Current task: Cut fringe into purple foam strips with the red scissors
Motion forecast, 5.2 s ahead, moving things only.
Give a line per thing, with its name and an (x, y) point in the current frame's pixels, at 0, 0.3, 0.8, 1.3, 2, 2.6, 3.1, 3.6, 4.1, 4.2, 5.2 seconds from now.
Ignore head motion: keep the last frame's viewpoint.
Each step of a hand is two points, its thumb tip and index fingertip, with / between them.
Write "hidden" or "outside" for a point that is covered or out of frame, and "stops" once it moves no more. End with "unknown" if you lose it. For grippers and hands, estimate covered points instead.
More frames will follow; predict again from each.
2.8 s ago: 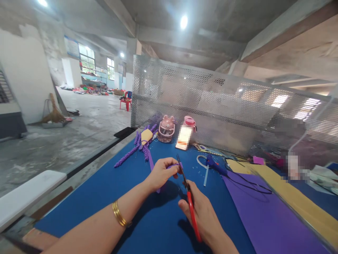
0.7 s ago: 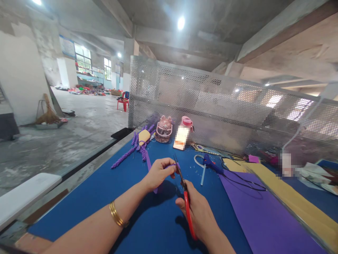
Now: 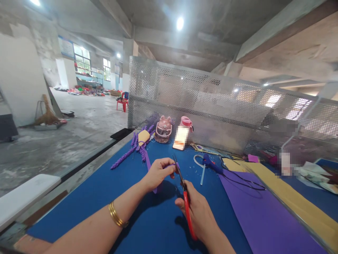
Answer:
right hand: (175, 196)/(178, 186) (175, 196)/(179, 187) (175, 195)/(179, 186) (174, 196)/(178, 186) (187, 192)/(177, 187) (184, 193)/(177, 187) (185, 193)/(177, 188) (179, 195)/(178, 189) (180, 196)/(177, 190) (183, 197)/(177, 190) (187, 196)/(176, 190)

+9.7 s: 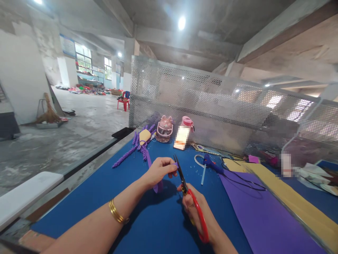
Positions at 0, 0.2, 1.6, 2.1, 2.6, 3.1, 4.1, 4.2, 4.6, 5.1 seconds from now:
left hand: (179, 166)/(175, 172) (179, 166)/(175, 172) (174, 160)/(172, 165) (176, 162)/(173, 168) (177, 164)/(175, 169) (178, 165)/(175, 170) unknown
right hand: (187, 194)/(178, 191) (189, 193)/(177, 191) (196, 192)/(183, 181) (187, 199)/(178, 188) (175, 203)/(179, 191) (175, 202)/(179, 190) (175, 199)/(179, 189) stops

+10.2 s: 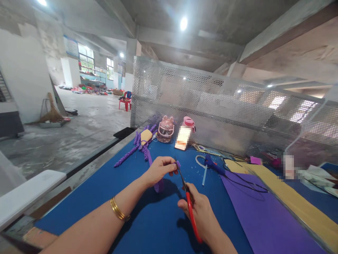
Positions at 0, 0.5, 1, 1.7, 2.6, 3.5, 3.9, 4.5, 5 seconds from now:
right hand: (177, 197)/(180, 193) (173, 202)/(180, 192) (176, 200)/(181, 194) (174, 204)/(180, 192) (177, 202)/(181, 196) (177, 200)/(181, 195) (184, 200)/(181, 195) (192, 196)/(179, 196) (189, 196)/(179, 196)

